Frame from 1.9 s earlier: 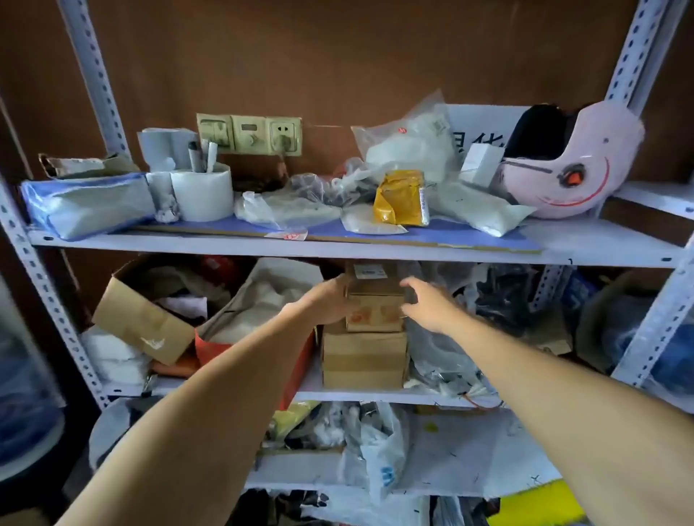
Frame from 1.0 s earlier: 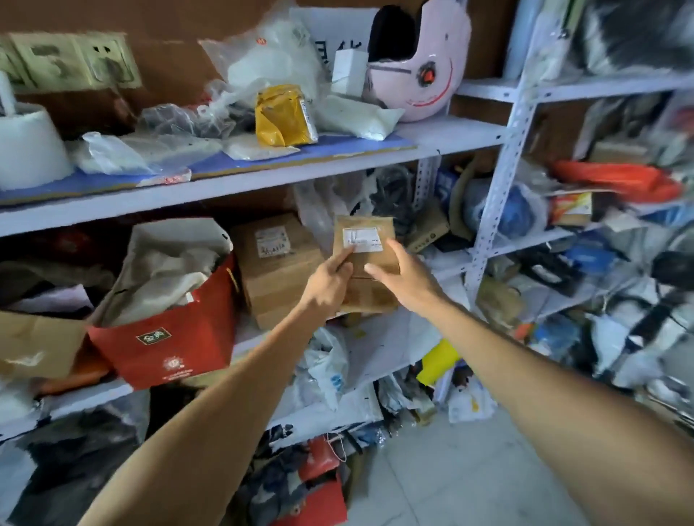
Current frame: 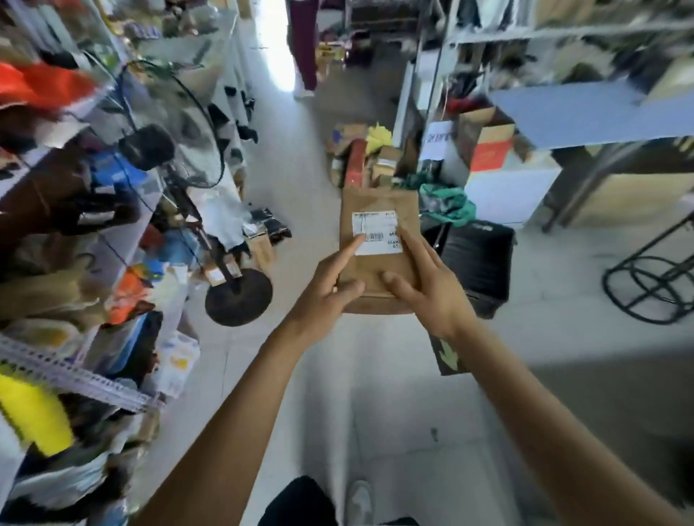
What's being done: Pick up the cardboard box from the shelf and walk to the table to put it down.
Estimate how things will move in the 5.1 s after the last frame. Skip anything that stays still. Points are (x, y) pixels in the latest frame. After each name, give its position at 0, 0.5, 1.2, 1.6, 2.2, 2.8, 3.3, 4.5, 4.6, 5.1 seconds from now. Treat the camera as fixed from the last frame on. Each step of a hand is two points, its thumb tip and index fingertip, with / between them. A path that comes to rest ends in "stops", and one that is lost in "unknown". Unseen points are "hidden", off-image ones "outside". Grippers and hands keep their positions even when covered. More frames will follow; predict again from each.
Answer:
small sealed cardboard box: (380, 249) (500, 218) (687, 210) outside outside outside outside (641, 103) stops
left hand: (365, 280)/(366, 231) (471, 236)/(497, 191) (655, 214)/(691, 186) outside outside outside outside (663, 99)/(648, 89) (664, 100)/(652, 91) (675, 107)/(657, 98)
right hand: (386, 272)/(402, 224) (491, 232)/(527, 199) (683, 211)/outside outside outside outside outside (662, 97)/(656, 87) stops

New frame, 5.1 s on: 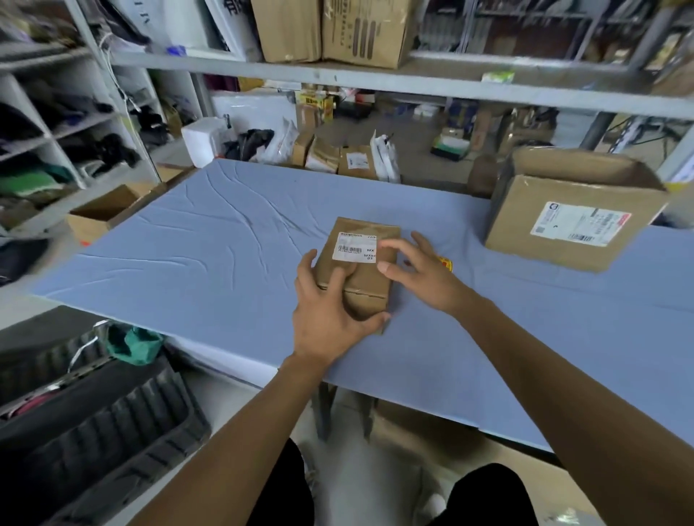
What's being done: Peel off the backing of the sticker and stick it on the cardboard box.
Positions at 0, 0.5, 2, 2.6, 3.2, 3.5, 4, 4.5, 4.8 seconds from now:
small sealed cardboard box: (358, 266) (340, 254) (329, 248) stops
yellow and red fragile sticker: hidden hidden (447, 268) (422, 305) (418, 323) (412, 313) stops
left hand: (389, 317)/(353, 269) (290, 270)/(306, 232) (439, 272)/(447, 259) (409, 302)/(411, 299) (396, 315)/(405, 322) (408, 322)/(410, 326) (403, 321)/(409, 322) stops
right hand: (377, 266)/(374, 246) (373, 281)/(370, 244) (448, 275)/(453, 276) (427, 303)/(428, 303) (420, 317)/(430, 314) (410, 325)/(411, 323) stops

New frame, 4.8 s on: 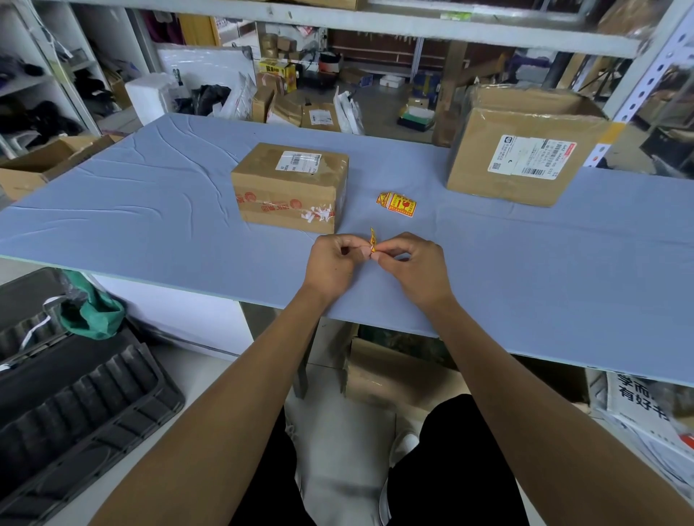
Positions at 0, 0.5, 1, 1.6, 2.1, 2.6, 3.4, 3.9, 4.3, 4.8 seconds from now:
yellow and red fragile sticker: (373, 241) (372, 241) (371, 244) (387, 251) (414, 243) (355, 242) (315, 235) (316, 210) stops
white sticker backing paper: hidden hidden hidden (378, 252) (383, 250) (365, 255) (337, 263) stops
left hand: (364, 249)/(372, 249) (363, 250)/(371, 251) (367, 249)/(371, 250) (363, 252)/(369, 253) (375, 251)/(374, 257) (353, 249)/(356, 240) (300, 235)/(299, 223) (299, 205)/(292, 203) (304, 207)/(295, 205) (307, 204)/(296, 205)
right hand: (375, 252)/(373, 248) (374, 253)/(373, 248) (378, 252)/(375, 248) (406, 244)/(399, 244) (439, 241)/(431, 244) (360, 240)/(353, 240) (328, 232)/(326, 237) (327, 210)/(333, 224) (323, 204)/(335, 226) (324, 206)/(344, 223)

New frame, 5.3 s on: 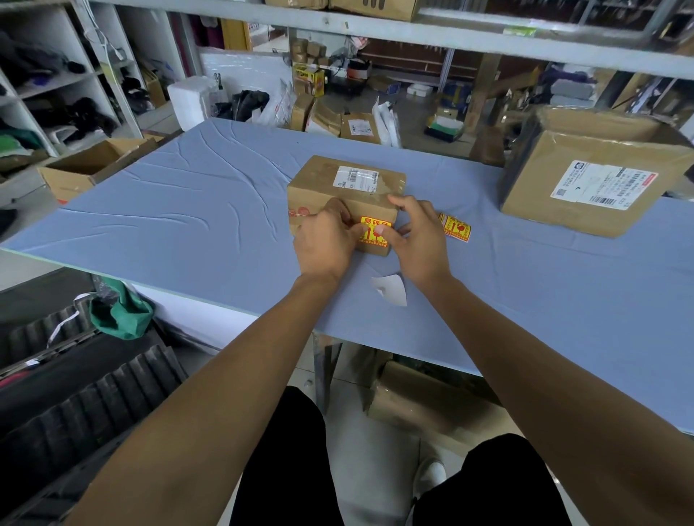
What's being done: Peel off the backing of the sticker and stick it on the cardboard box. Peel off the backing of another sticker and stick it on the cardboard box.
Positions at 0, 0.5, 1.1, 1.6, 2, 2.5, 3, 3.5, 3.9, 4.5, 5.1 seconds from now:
small sealed cardboard box: (347, 198) (349, 201) (346, 198) (366, 208) (401, 216) stops
yellow and red fragile sticker: (375, 231) (374, 230) (374, 230) (395, 238) (434, 251) stops
white sticker backing paper: (390, 289) (390, 289) (390, 289) (390, 289) (390, 289) (390, 289) (401, 290) (407, 288) stops
left hand: (363, 222)/(346, 223) (371, 229)/(328, 189) (376, 232)/(325, 182) (372, 227)/(346, 189) (430, 249)/(380, 203) (387, 247)/(376, 198) (391, 287)/(390, 291) (402, 286)/(415, 289) (397, 286)/(413, 295) (409, 296)/(414, 304) (407, 308)/(408, 304)
right hand: (379, 226)/(388, 199) (373, 237)/(389, 202) (369, 240)/(389, 200) (409, 229)/(411, 208) (430, 259)/(448, 221) (438, 253)/(451, 219) (406, 290)/(404, 292) (408, 290)/(414, 290) (410, 295)/(416, 291) (412, 294)/(416, 288) (414, 298)/(415, 302)

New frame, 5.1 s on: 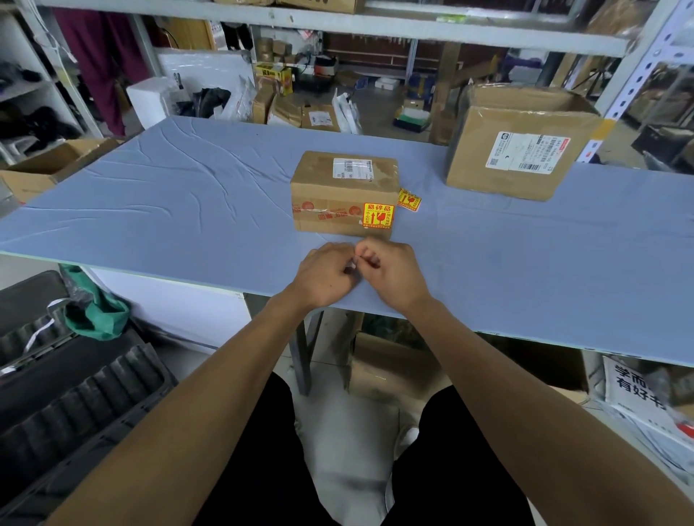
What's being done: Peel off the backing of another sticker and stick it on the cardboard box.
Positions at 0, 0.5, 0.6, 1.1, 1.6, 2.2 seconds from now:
white sticker backing paper: (355, 258) (353, 260) (352, 263) (437, 242) (505, 93) hidden
left hand: (354, 269)/(356, 267) (347, 254)/(351, 258) (348, 255)/(353, 261) (432, 235)/(428, 235) (495, 90)/(494, 93) (444, 114)/(450, 116)
right hand: (358, 258)/(360, 262) (361, 260)/(355, 259) (361, 261)/(356, 262) (463, 223)/(457, 236) (571, 96)/(569, 110) (522, 96)/(519, 112)

